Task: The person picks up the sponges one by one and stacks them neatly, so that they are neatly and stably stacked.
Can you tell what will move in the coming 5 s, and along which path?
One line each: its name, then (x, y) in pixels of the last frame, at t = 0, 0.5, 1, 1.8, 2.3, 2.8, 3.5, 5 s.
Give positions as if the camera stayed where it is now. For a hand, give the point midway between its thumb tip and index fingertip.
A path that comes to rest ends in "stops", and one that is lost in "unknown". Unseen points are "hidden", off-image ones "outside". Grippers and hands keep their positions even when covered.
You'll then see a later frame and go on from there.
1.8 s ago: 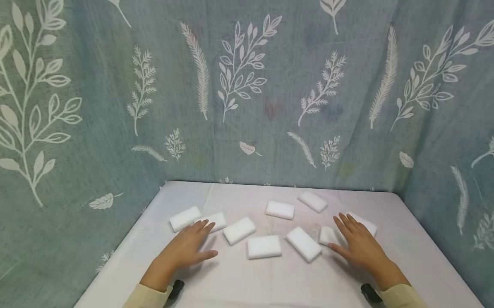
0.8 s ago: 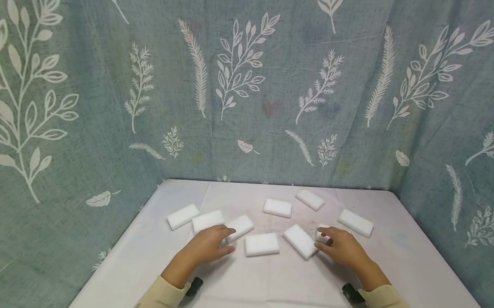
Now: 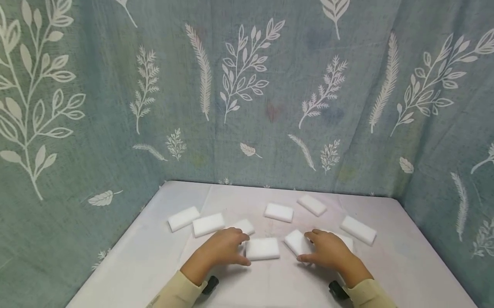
white rectangular sponge: (262, 248) (264, 248) (264, 247) (255, 241) (258, 239) (266, 236) (276, 242) (281, 248)
white rectangular sponge: (300, 245) (300, 245) (299, 247) (291, 253) (282, 255) (280, 256) (281, 261) (280, 262)
left hand: (240, 251) (245, 248) (244, 249) (235, 239) (240, 238) (247, 237) (257, 241) (259, 246)
right hand: (292, 246) (293, 248) (295, 248) (289, 254) (282, 255) (279, 252) (280, 244) (285, 254)

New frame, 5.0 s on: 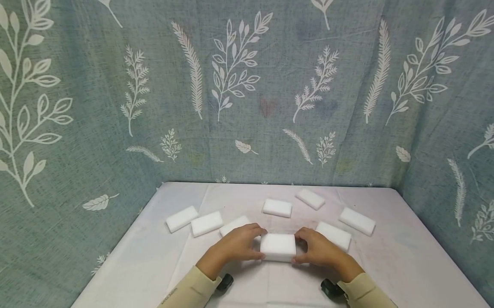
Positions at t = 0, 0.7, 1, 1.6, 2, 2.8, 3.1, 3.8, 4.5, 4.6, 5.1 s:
white rectangular sponge: (334, 235) (334, 235) (334, 235) (334, 235) (334, 235) (328, 235) (320, 229) (299, 222) (286, 232) (284, 233) (279, 235)
right hand: (283, 250) (283, 250) (283, 251) (283, 251) (287, 246) (321, 239) (314, 233) (291, 226) (278, 234) (276, 235) (271, 238)

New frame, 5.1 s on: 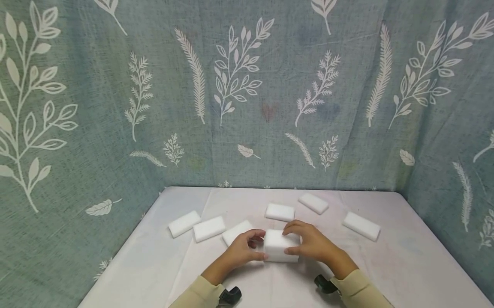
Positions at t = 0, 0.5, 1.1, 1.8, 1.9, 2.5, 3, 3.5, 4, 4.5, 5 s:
right hand: (274, 243) (272, 244) (272, 242) (273, 240) (273, 241) (273, 240) (292, 226) (323, 216) (347, 216) (354, 223) (355, 226)

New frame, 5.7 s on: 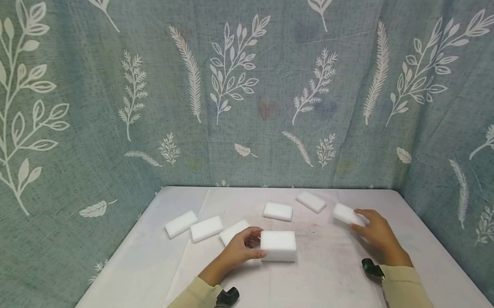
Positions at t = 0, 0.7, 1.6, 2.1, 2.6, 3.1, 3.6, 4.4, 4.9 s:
white rectangular sponge: (350, 217) (332, 214) (306, 217) (297, 223) (291, 227) (285, 232) (281, 235) stops
right hand: (342, 217) (325, 215) (300, 220) (292, 226) (286, 229) (280, 234) (276, 236) (273, 239) (273, 239)

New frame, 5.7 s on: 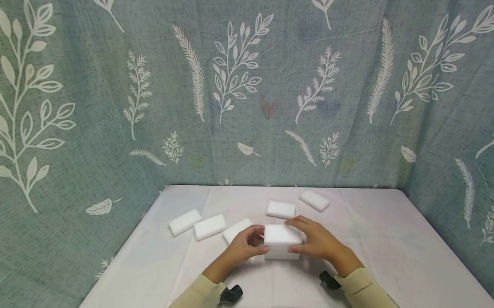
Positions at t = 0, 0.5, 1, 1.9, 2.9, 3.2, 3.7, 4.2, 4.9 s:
white rectangular sponge: (314, 200) (314, 200) (314, 200) (314, 200) (311, 200) (311, 201) (312, 207) (304, 208) (295, 216)
right hand: (277, 235) (276, 236) (281, 231) (304, 203) (305, 204) (306, 204) (306, 208) (299, 212) (291, 222)

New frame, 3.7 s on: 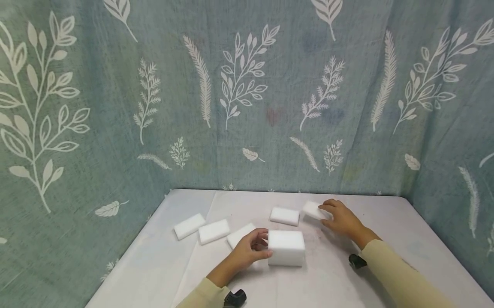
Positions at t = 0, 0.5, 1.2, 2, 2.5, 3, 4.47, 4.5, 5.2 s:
white rectangular sponge: (316, 212) (309, 212) (301, 220) (292, 233) (288, 235) (287, 236) (287, 236) (287, 236) (290, 228)
right hand: (310, 214) (303, 217) (295, 226) (288, 237) (284, 239) (282, 240) (282, 240) (282, 240) (286, 231)

